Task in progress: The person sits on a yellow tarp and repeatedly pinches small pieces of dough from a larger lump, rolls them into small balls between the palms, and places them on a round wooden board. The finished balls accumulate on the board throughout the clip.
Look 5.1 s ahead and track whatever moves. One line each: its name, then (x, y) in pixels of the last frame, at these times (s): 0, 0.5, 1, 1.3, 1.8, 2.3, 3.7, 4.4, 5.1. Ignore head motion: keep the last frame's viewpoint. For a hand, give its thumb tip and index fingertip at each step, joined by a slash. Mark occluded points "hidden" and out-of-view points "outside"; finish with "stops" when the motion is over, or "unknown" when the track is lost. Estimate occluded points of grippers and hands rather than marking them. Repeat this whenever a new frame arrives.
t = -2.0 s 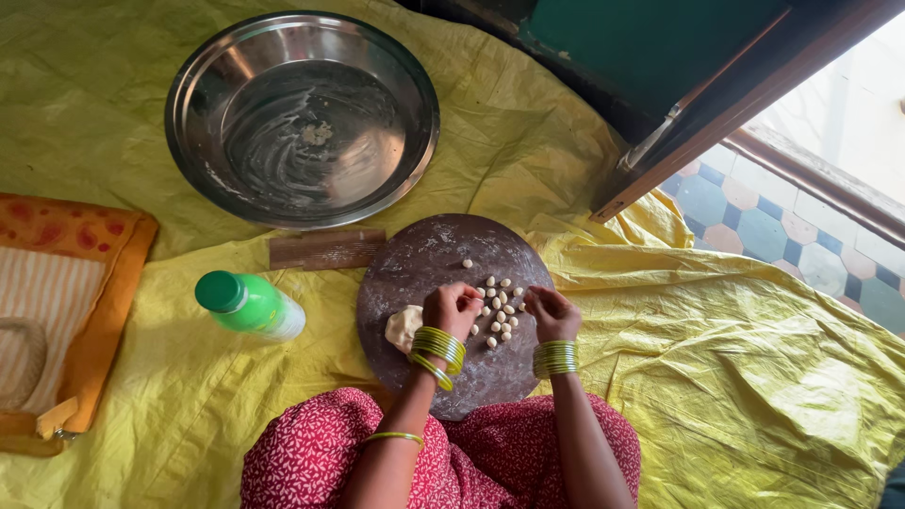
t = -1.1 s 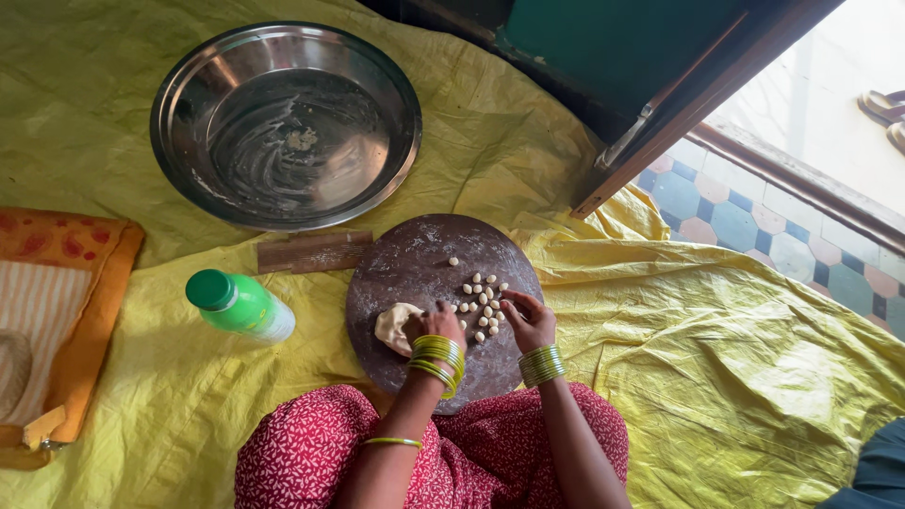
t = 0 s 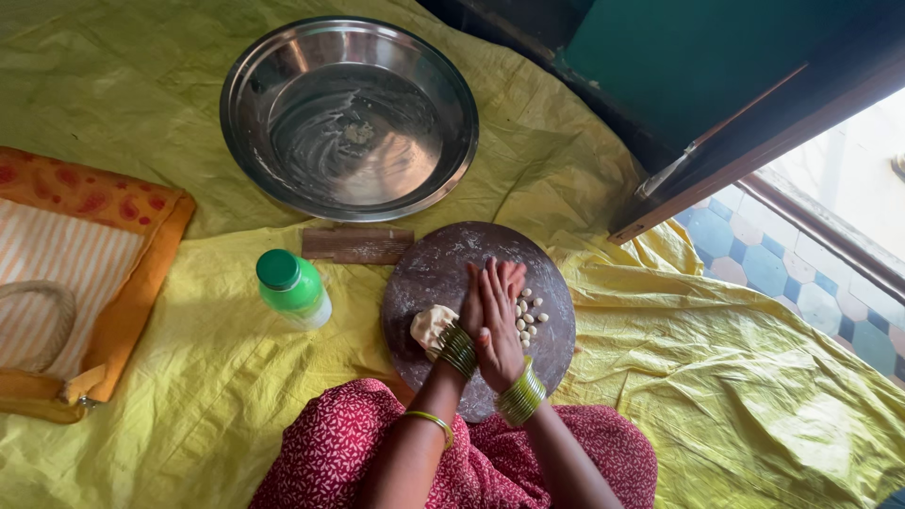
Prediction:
left hand: (464, 264)/(511, 256) (472, 270)/(498, 260) (420, 265)/(441, 249) (409, 260)/(421, 239) (402, 257)/(415, 238) (408, 259)/(419, 242) (494, 280)/(512, 282) (515, 296)/(535, 277) (507, 296)/(535, 288)
right hand: (485, 331)/(485, 271) (501, 300)/(508, 260) (501, 309)/(497, 293) (513, 301)/(512, 287) (470, 329)/(465, 317) (470, 369)/(484, 357) (515, 326)/(515, 310) (529, 261)/(538, 245) (522, 268)/(538, 250)

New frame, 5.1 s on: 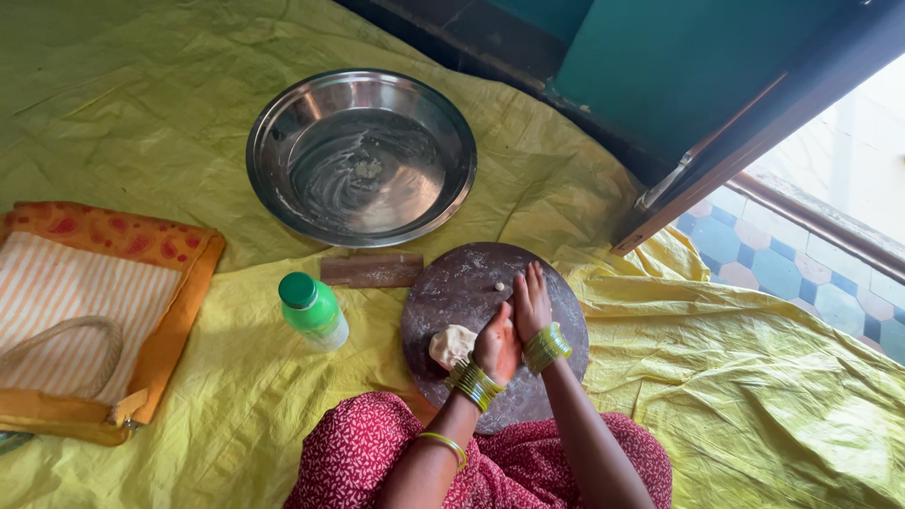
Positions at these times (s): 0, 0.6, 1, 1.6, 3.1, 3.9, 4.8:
left hand: (503, 304)/(532, 297) (496, 302)/(518, 287) (446, 291)/(481, 270) (442, 289)/(461, 282) (518, 334)/(511, 330) (517, 329)/(511, 327) (518, 342)/(512, 339)
right hand: (518, 279)/(533, 262) (498, 283)/(503, 260) (469, 335)/(464, 294) (533, 328)/(528, 312) (520, 334)/(519, 324) (510, 341)/(530, 297) (523, 346)/(522, 339)

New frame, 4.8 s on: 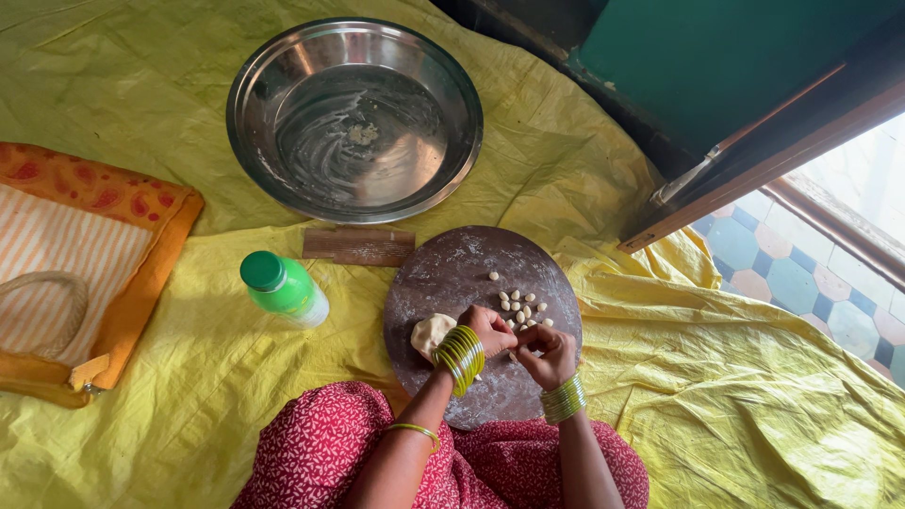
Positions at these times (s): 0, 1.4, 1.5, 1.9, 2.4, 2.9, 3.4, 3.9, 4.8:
small dough ball: hidden hidden hidden hidden hidden (545, 371) (513, 336) (517, 329) (521, 318)
left hand: (512, 341)/(507, 336) (505, 324)/(487, 292) (505, 327)/(488, 289) (485, 316)/(471, 295) (476, 349)/(465, 341) (477, 340)/(467, 337) (508, 331)/(492, 318) (512, 325)/(507, 325) (519, 313)/(513, 312)
right hand: (517, 345)/(518, 338) (506, 332)/(510, 312) (508, 330)/(508, 319) (481, 367)/(488, 364) (484, 370)/(496, 369) (561, 374)/(543, 365) (515, 344)/(517, 320) (524, 337)/(534, 314) (529, 338)/(529, 324)

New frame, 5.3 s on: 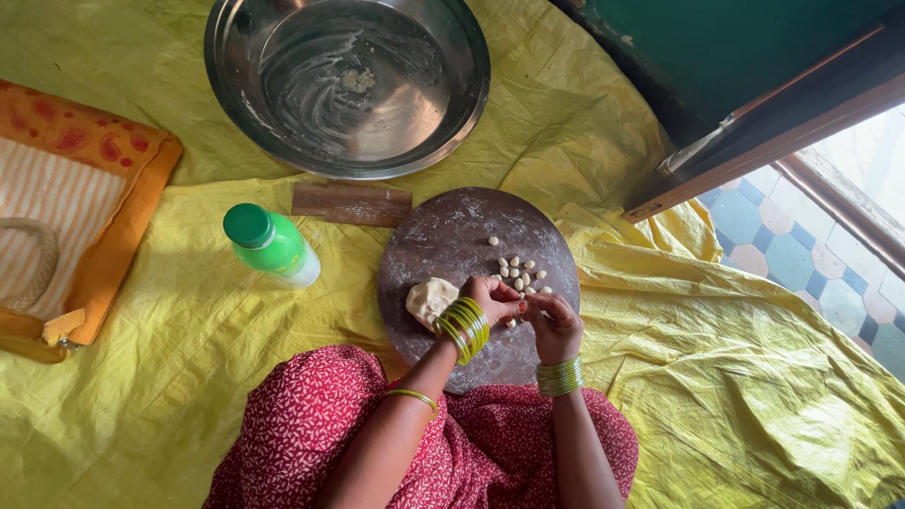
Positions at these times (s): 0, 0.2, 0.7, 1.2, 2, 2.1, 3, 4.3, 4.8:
small dough ball: (525, 300) (521, 300) (529, 294) (544, 297) (530, 297) (524, 290) (525, 308) (520, 313) (515, 319)
left hand: (525, 306)/(517, 301) (525, 305)/(517, 297) (525, 296)/(528, 290) (535, 304)/(541, 291) (527, 301)/(528, 298) (521, 293)/(522, 287) (521, 307)/(508, 280) (518, 314)/(517, 309) (516, 309)/(516, 306)
right hand: (527, 306)/(528, 298) (529, 302)/(529, 294) (534, 302)/(552, 280) (550, 299)/(551, 291) (535, 306)/(535, 299) (524, 309)/(526, 290) (532, 315)/(539, 283) (519, 318)/(520, 305) (514, 324)/(517, 304)

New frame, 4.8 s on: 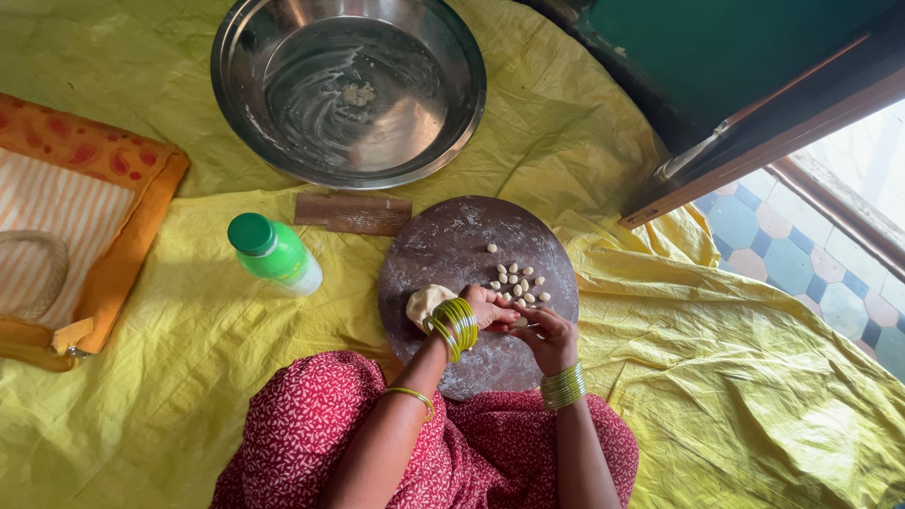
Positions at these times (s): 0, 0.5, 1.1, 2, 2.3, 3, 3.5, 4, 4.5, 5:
small dough ball: (515, 322) (526, 318) (496, 279) (447, 240) stops
left hand: (516, 313)/(515, 310) (526, 315)/(526, 315) (496, 281)/(497, 281) (471, 323)/(463, 317) (472, 317)/(462, 317) (499, 304)/(486, 302) (514, 314)/(506, 304) (504, 297)/(498, 296) (513, 304)/(508, 305) (514, 290)/(492, 297)
right hand: (513, 327)/(517, 308) (557, 300)/(554, 294) (514, 322)/(521, 278) (463, 347)/(473, 331) (469, 351)/(476, 360) (522, 310)/(517, 304) (522, 309)/(528, 290) (515, 306)/(520, 294) stops

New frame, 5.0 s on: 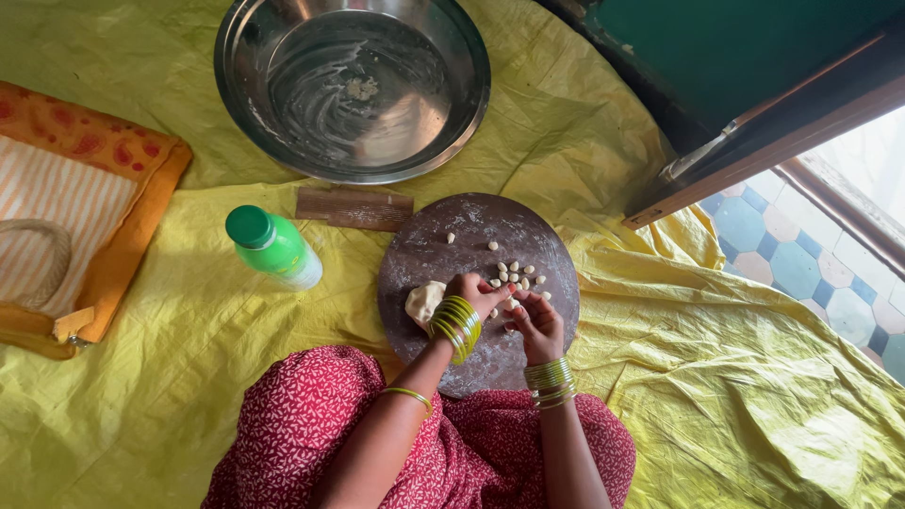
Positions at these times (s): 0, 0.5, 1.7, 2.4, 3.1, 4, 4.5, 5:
small dough ball: (512, 301) (522, 306) (530, 302) (534, 297) (516, 294) (521, 298) (516, 295) (514, 291)
left hand: (514, 289)/(492, 295) (523, 309)/(523, 299) (527, 298)/(521, 291) (514, 307)/(529, 295) (515, 295)/(513, 284) (522, 304)/(516, 296) (514, 292)/(508, 295) (513, 287)/(514, 290)
right hand: (516, 308)/(518, 293) (529, 308)/(531, 298) (546, 304)/(545, 283) (533, 305)/(537, 295) (521, 312)/(528, 294) (528, 305)/(533, 293) (520, 302)/(523, 293) (515, 304)/(518, 294)

